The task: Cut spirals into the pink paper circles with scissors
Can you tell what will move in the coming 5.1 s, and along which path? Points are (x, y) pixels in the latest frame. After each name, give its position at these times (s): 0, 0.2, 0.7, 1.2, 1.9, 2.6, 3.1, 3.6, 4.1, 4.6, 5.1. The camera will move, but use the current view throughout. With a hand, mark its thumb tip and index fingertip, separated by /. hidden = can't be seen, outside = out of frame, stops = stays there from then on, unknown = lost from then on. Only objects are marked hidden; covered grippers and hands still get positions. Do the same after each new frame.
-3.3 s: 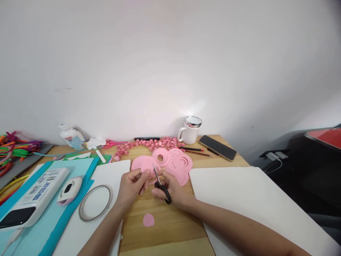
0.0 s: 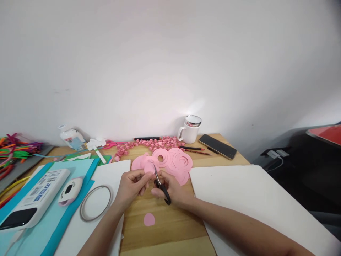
black-handled scissors: (160, 186) (161, 186) (160, 185) (160, 185) (160, 185) (160, 185) (170, 172) (163, 176) (163, 176) (172, 168) (218, 145)
pink paper circle with spiral cut: (150, 167) (150, 167) (150, 167) (150, 166) (152, 167) (151, 169) (146, 174) (146, 173) (148, 173) (154, 164) (149, 168)
left hand: (152, 174)/(149, 186) (152, 173)/(148, 185) (148, 170)/(146, 180) (148, 170)/(147, 178) (148, 171)/(148, 177) (150, 173)/(147, 184) (150, 177)/(145, 184) (144, 181)/(144, 166) (150, 174)/(150, 170) (149, 178)/(150, 178) (148, 171)/(150, 171)
right hand: (150, 196)/(153, 184) (150, 195)/(154, 184) (151, 192)/(154, 186) (151, 193)/(155, 187) (150, 197)/(155, 186) (150, 197)/(155, 187) (160, 172)/(165, 167) (155, 180)/(159, 173) (154, 180)/(160, 174) (161, 172)/(166, 165) (213, 147)/(216, 142)

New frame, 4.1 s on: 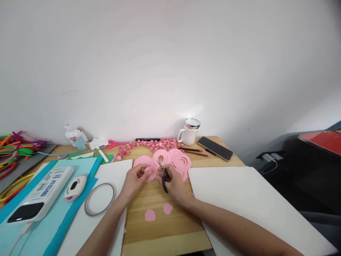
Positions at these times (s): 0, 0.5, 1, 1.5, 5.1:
black-handled scissors: (164, 175) (173, 166) (216, 147) (213, 144) (177, 148)
pink paper circle with spiral cut: (150, 171) (157, 163) (151, 167) (165, 160) (167, 156)
left hand: (152, 172)/(152, 169) (152, 175)/(152, 175) (151, 170)/(152, 170) (162, 165)/(165, 167) (183, 249)/(184, 251)
right hand: (156, 178)/(161, 173) (163, 170)/(167, 164) (211, 149)/(214, 144) (208, 150)/(212, 143) (181, 151)/(174, 148)

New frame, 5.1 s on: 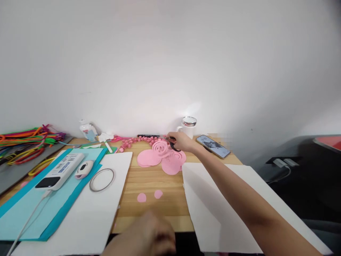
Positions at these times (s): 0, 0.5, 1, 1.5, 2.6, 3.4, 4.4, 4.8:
black-handled scissors: (171, 142) (163, 142) (168, 115) (179, 144) (172, 149) (157, 165) (156, 169) (156, 167)
pink paper circle with spiral cut: (161, 149) (159, 147) (155, 124) (172, 152) (170, 154) stops
plain pink paper circle: (147, 158) (147, 158) (144, 159) (144, 158) (143, 148) (140, 154) (145, 161) (144, 161)
pink paper spiral ring: (159, 157) (159, 157) (159, 157) (159, 157) (168, 156) hidden hidden hidden
left hand: (166, 226)/(168, 230) (144, 166)/(150, 167) (143, 166)/(147, 169) (144, 164)/(147, 169) (144, 154)/(142, 151) (144, 154)/(145, 162) (150, 160)/(148, 165) (151, 159)/(149, 167)
right hand: (175, 144)/(169, 141) (166, 142)/(163, 139) (164, 120)/(164, 115) (176, 147)/(176, 144) (167, 152)/(170, 146) (150, 169)/(151, 164) (146, 174)/(153, 169) (146, 172)/(153, 168)

